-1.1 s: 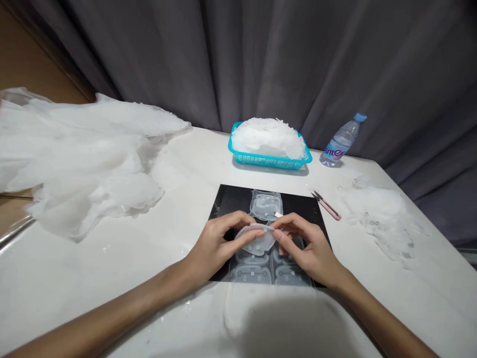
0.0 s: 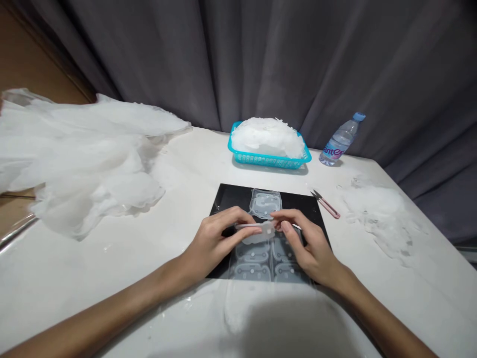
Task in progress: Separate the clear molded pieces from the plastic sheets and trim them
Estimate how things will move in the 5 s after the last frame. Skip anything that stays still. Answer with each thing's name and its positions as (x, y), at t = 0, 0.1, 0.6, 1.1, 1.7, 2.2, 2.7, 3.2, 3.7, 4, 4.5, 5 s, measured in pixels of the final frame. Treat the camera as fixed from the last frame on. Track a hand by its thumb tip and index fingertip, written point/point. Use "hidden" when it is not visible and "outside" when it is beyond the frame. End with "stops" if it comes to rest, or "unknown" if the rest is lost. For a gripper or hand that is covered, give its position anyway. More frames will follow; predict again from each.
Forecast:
clear molded plastic piece: (258, 233) (257, 229) (250, 238) (251, 235) (248, 238) (249, 238) (246, 239) (247, 244) stops
pink-handled thread snips: (326, 204) (326, 204) (326, 204) (326, 204) (325, 204) (316, 200) (288, 229) (282, 236) (281, 235) (281, 235) (280, 235) (283, 233)
left hand: (255, 230)/(255, 231) (253, 223)/(251, 225) (262, 241)/(264, 234) (257, 240)/(266, 237) (252, 238)/(261, 240) (254, 241)/(252, 244) (248, 236)/(254, 247) (253, 239)/(255, 248) (255, 240)/(255, 249) (253, 239)/(256, 249) (254, 240)/(256, 249) (255, 239)/(250, 254)
right hand: (282, 227)/(272, 220) (278, 231)/(272, 225) (277, 238)/(270, 242) (276, 245)/(265, 244) (317, 204)/(324, 197) (319, 201)/(316, 208) (291, 234)/(275, 228) (288, 240)/(271, 229) (288, 240)/(270, 228) (289, 241)/(270, 229) (287, 241)/(269, 231) (291, 237)/(273, 227)

